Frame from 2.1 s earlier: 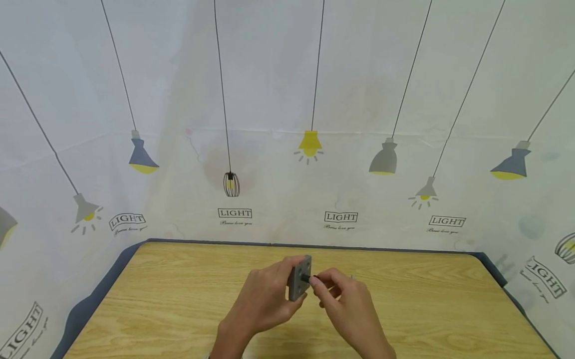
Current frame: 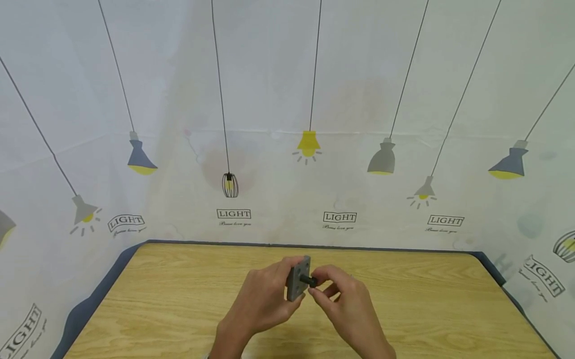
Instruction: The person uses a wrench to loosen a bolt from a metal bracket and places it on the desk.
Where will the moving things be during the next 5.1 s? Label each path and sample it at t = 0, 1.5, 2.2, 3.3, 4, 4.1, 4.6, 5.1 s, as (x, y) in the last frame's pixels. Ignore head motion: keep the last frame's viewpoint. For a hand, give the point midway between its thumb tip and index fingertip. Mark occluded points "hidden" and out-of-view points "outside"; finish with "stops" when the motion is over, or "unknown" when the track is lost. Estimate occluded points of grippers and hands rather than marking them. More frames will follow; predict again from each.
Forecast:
right hand: (309, 279) (307, 276) (307, 276) (310, 267) (307, 277) stops

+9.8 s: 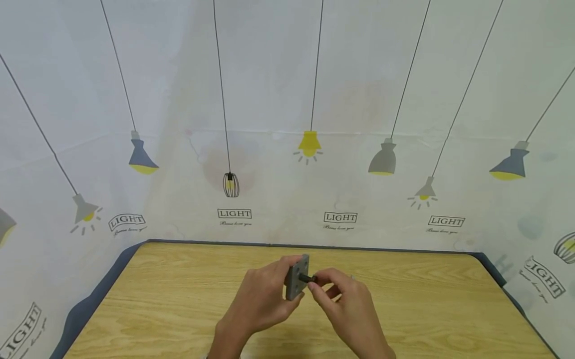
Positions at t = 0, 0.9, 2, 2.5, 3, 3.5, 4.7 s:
gray square metal bracket: (297, 277) (297, 277) (298, 277) (298, 276) (297, 276) (295, 274) (296, 308)
black bolt: (308, 278) (308, 279) (307, 277) (308, 278) (308, 278) (312, 276) (321, 308)
left hand: (302, 272) (302, 272) (304, 271) (304, 271) (302, 270) (301, 270) (302, 302)
right hand: (308, 277) (309, 278) (308, 275) (307, 277) (308, 276) (314, 273) (320, 308)

